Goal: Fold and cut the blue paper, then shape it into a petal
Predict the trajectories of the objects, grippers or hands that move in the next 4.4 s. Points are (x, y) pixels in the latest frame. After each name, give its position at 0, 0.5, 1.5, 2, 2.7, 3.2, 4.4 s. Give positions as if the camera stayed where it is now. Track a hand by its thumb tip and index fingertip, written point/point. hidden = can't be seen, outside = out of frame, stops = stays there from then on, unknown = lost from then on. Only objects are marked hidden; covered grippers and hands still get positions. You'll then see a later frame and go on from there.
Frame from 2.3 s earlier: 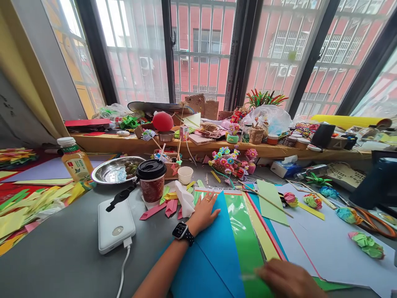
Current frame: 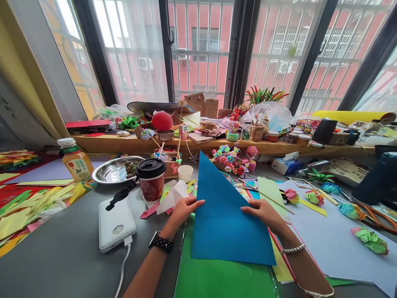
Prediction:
blue paper sheet: (226, 222) (226, 210) (222, 203) (218, 237) (226, 233) (244, 185) (236, 191)
right hand: (240, 209)/(244, 215) (249, 198)/(249, 201) (249, 203)/(246, 200) (253, 203)/(250, 205) (259, 195)/(254, 202) (273, 174)/(258, 162) (258, 182)/(250, 178)

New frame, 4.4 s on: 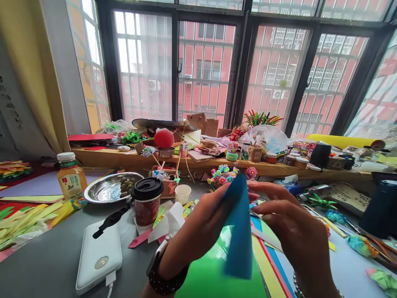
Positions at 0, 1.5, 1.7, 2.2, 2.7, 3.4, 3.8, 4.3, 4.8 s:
blue paper sheet: (239, 225) (267, 254) (267, 251) (267, 251) (267, 250) (254, 253) (253, 250) (246, 239) (237, 223)
right hand: (262, 217)/(253, 211) (286, 213)/(282, 219) (287, 214)/(283, 219) unknown

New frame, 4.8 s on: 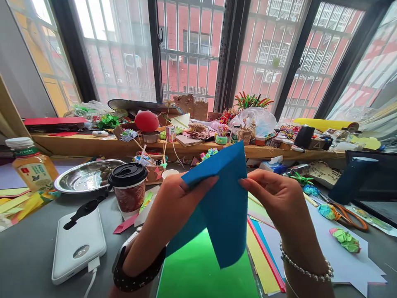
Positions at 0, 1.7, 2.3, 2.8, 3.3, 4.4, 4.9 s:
blue paper sheet: (220, 203) (208, 180) (199, 172) (195, 172) (185, 168) (189, 185) (212, 188)
left hand: (217, 180)/(214, 190) (207, 172)/(204, 171) (194, 162)/(191, 165) (194, 164)/(192, 166) (183, 158)/(181, 158) (183, 156)/(183, 155) (188, 162)/(194, 165)
right hand: (240, 182)/(240, 186) (239, 180)/(240, 189) (240, 174)/(239, 180) (234, 179)/(232, 182) (230, 180)/(231, 184) (229, 194)/(225, 172) (253, 167)/(252, 167)

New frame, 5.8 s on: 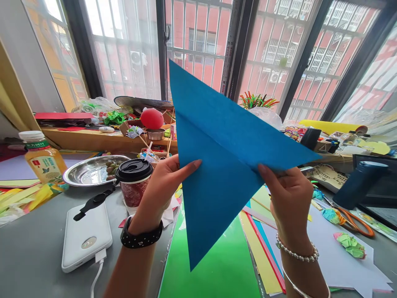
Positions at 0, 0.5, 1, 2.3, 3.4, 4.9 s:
blue paper sheet: (223, 157) (219, 235) (235, 259) (235, 261) (232, 268) (230, 270)
small pink-edged ruler: (258, 216) (258, 216) (258, 216) (255, 200) (220, 229) hidden
left hand: (200, 162)/(203, 156) (209, 212)/(196, 211) (228, 254)/(217, 224) (231, 253)/(227, 227) (217, 233)/(215, 218) unknown
right hand: (259, 167)/(265, 170) (254, 238)/(251, 244) (252, 275)/(253, 288) (255, 204)/(261, 209) (237, 215)/(238, 202) (239, 217)/(239, 206)

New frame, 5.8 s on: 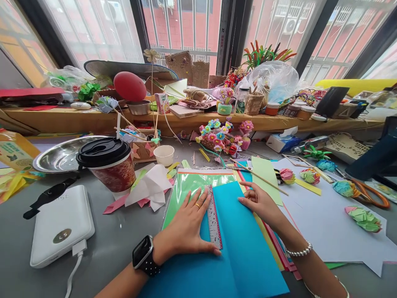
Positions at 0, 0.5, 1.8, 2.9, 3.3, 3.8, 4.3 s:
blue paper sheet: (226, 252) (226, 255) (222, 265) stops
right hand: (238, 196)/(239, 184) (238, 199)/(239, 184) (235, 208)/(246, 206) stops

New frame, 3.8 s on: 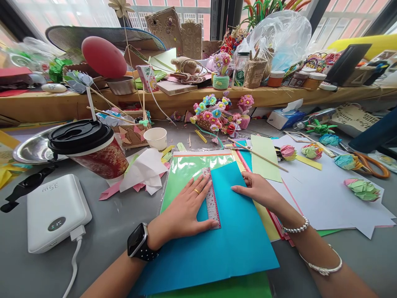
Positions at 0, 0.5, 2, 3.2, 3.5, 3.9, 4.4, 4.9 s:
blue paper sheet: (218, 240) (219, 241) (213, 247) (210, 248) (208, 249) (208, 249) (216, 240) (214, 222)
small pink-edged ruler: (212, 201) hidden (210, 204) (210, 205) (211, 211) (210, 210) (211, 209) hidden
right hand: (232, 186)/(244, 186) (232, 187)/(244, 186) (224, 183)/(227, 189) (229, 198)/(231, 205) (227, 211)/(221, 220) (238, 219)/(232, 231) (236, 209)/(248, 219) (236, 190)/(252, 196)

